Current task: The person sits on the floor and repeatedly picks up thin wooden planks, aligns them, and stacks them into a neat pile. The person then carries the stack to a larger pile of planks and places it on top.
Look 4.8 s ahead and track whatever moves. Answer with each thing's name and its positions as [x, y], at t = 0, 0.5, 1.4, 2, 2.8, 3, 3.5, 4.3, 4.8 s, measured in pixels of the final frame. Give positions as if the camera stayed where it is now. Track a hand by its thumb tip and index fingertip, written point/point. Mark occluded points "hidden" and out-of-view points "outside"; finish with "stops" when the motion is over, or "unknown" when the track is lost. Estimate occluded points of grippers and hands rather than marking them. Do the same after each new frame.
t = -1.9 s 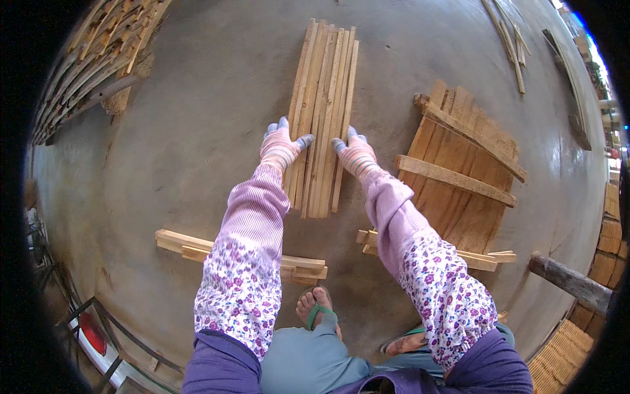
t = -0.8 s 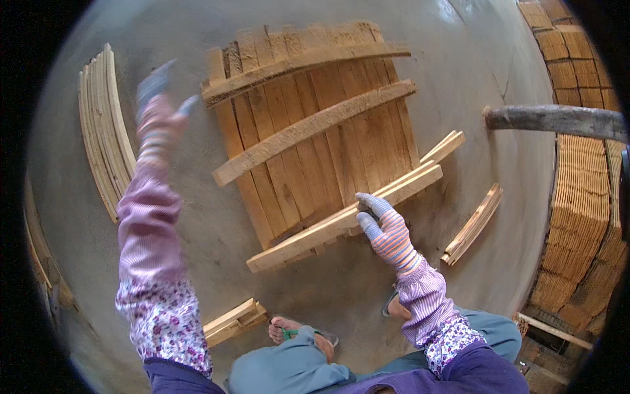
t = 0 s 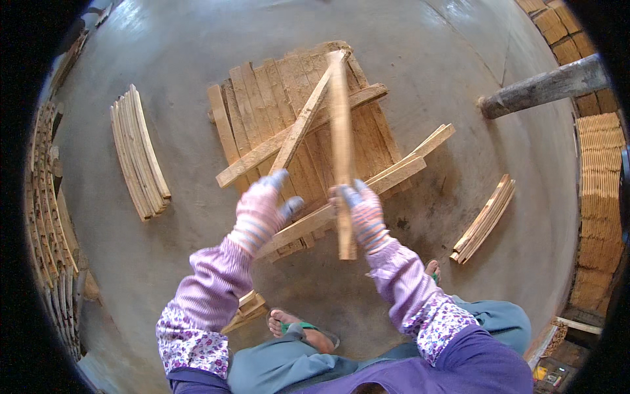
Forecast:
wooden plank with bark edge: [307, 116] [308, 113] [389, 115] [469, 204] [501, 221] [501, 221] [501, 221] hidden hidden
rough brown wooden plank: [300, 130] [300, 130] [300, 130] [300, 130] [300, 130] [300, 130] [293, 134] [203, 270] [198, 293]
thin wooden plank: [342, 153] [481, 208] [492, 205] hidden hidden hidden hidden hidden hidden
thin wooden plank: hidden hidden hidden [338, 211] [244, 246] [204, 312] stops
long flat wooden plank: [340, 207] [340, 207] [340, 207] [340, 207] [340, 207] [340, 207] [340, 207] [329, 221] [337, 172]
long thin wooden plank: hidden hidden hidden hidden hidden hidden hidden [298, 231] [326, 192]
left hand: [301, 205]/[280, 169] [262, 185]/[250, 162] [308, 201]/[300, 173] [394, 218]/[392, 190] [175, 250]/[181, 234] [168, 315]/[169, 308] [177, 292]/[171, 275] [162, 309]/[164, 294] [185, 306]/[187, 294]
right hand: [340, 186]/[337, 187] [473, 221]/[480, 227] [469, 227]/[486, 229] [455, 195]/[450, 201] [477, 183]/[494, 174] [373, 146]/[379, 130] [251, 165]/[258, 153] [369, 210]/[357, 187] [384, 164]/[373, 150]

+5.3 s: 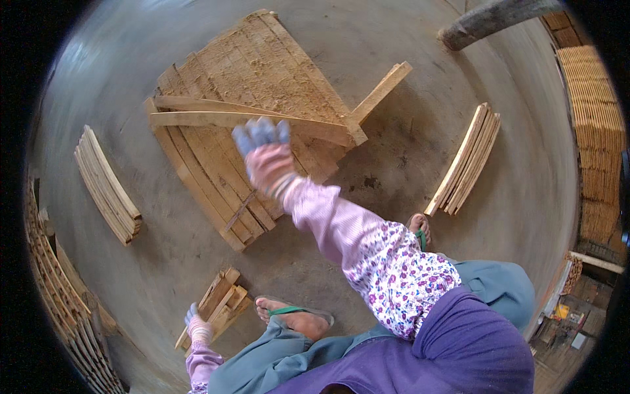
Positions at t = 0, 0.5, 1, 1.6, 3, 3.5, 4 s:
long flat wooden plank: [256, 122] [253, 114] [246, 107] [239, 133] [231, 143] [219, 149] [435, 97]
long thin wooden plank: [246, 108] [232, 103] [234, 115] [214, 136] [184, 188] [203, 153] [447, 100]
left hand: [204, 323]/[196, 307] [220, 310]/[208, 293] [213, 253]/[209, 228] [251, 172]/[236, 161] [193, 230]/[188, 209] [226, 188]/[222, 176] [191, 186]/[184, 177]
right hand: [252, 156]/[239, 127] [311, 132]/[303, 109] [302, 148]/[296, 130] [279, 175]/[265, 177] [263, 214]/[249, 192] [237, 216]/[240, 195] [413, 156]/[434, 157]

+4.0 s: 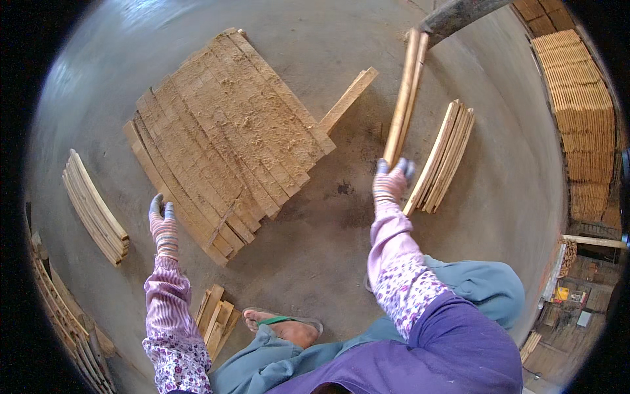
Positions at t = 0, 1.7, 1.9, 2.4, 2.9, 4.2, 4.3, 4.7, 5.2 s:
pair of wooden planks: [169, 197] [169, 197] [169, 197] [169, 197] [169, 197] [169, 197] [167, 205] [169, 202] [156, 200]
left hand: [170, 204]/[163, 196] [202, 185]/[185, 182] [185, 193]/[170, 187] [205, 191]/[183, 174] [210, 199]/[193, 182] [199, 191]/[182, 187] [200, 190]/[184, 188] [191, 193]/[181, 191] [190, 191]/[188, 187]
right hand: [383, 160]/[404, 159] [292, 181]/[299, 186] [248, 212]/[247, 193] [260, 213]/[248, 209] [300, 268]/[287, 262] [224, 199]/[212, 176] [222, 215]/[213, 189] [233, 217]/[221, 193] [232, 234]/[226, 195]

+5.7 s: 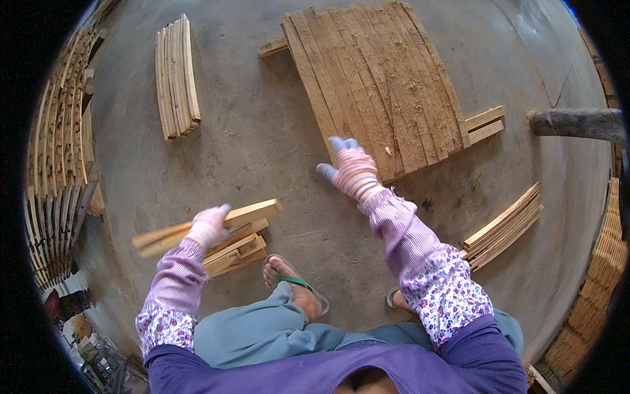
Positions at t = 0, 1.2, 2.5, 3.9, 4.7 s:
pair of wooden planks: [208, 228] [216, 238] [216, 229] hidden [219, 231]
thin wooden plank: hidden hidden [324, 97] [322, 105] [206, 241]
thin wooden plank: [321, 97] [325, 96] [339, 94] [343, 82] [355, 82]
left hand: [229, 234]/[228, 218] [207, 251]/[200, 232] [215, 247]/[203, 230] [336, 133]/[327, 123] [165, 246]/[168, 243]
right hand: [318, 174]/[331, 141] [325, 167]/[324, 156] [365, 189]/[380, 168] [356, 145]/[351, 141] [383, 133]/[377, 126]

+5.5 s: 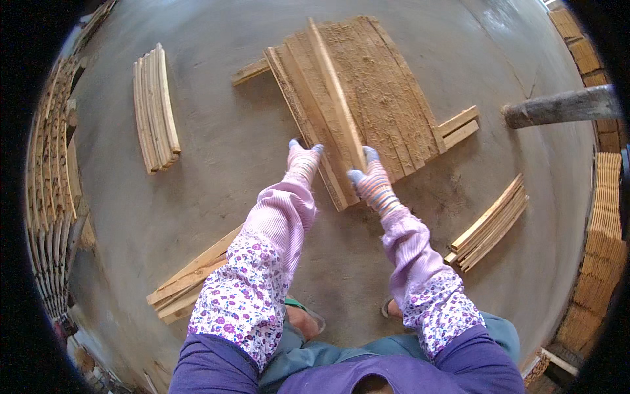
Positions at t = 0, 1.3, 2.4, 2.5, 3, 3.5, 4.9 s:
thin wooden plank: [339, 100] [499, 242] hidden hidden hidden hidden hidden
thin wooden plank: [305, 128] [499, 243] hidden hidden hidden hidden hidden
smooth flat wooden plank: hidden [292, 130] [265, 148] [281, 137] [280, 143] [279, 138] [279, 138]
small bunch of wooden planks: hidden hidden [312, 114] [334, 106] [317, 125] [369, 98] [319, 126]
left hand: [318, 148]/[298, 141] [305, 161]/[300, 156] [270, 159]/[282, 163] [276, 157]/[286, 159] [286, 159]/[283, 156] [338, 152]/[323, 143] [310, 149]/[305, 143]
right hand: [344, 173]/[355, 151] [481, 257]/[486, 266] [342, 158]/[345, 132] [343, 151]/[343, 131] [330, 164]/[325, 148] [373, 126]/[374, 110] [321, 162]/[326, 131]

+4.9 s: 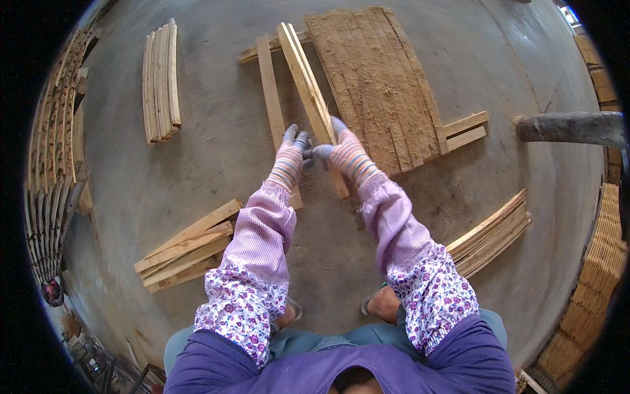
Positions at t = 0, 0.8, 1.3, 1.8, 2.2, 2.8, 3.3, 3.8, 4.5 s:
small bunch of wooden planks: [315, 108] [373, 81] [343, 95] [347, 99] [340, 99] [325, 103] [342, 97] [392, 90] [502, 277]
pale wooden plank: hidden [315, 98] [306, 104] [297, 104] [297, 105] [295, 108] [313, 104] [299, 111] [281, 111]
left hand: [306, 131]/[303, 125] [303, 127]/[317, 127] [315, 139]/[312, 118] [289, 131]/[299, 128] [299, 133]/[304, 129] [297, 140]/[294, 128] [317, 142]/[309, 128] [303, 149]/[293, 139] [290, 145]/[268, 137]
right hand: [313, 146]/[323, 115] [356, 117]/[373, 93] [350, 123]/[350, 109] [354, 126]/[354, 112] [340, 138]/[349, 109] [318, 145]/[331, 119] [320, 135]/[342, 117] [401, 135]/[404, 112] [478, 281]/[488, 292]

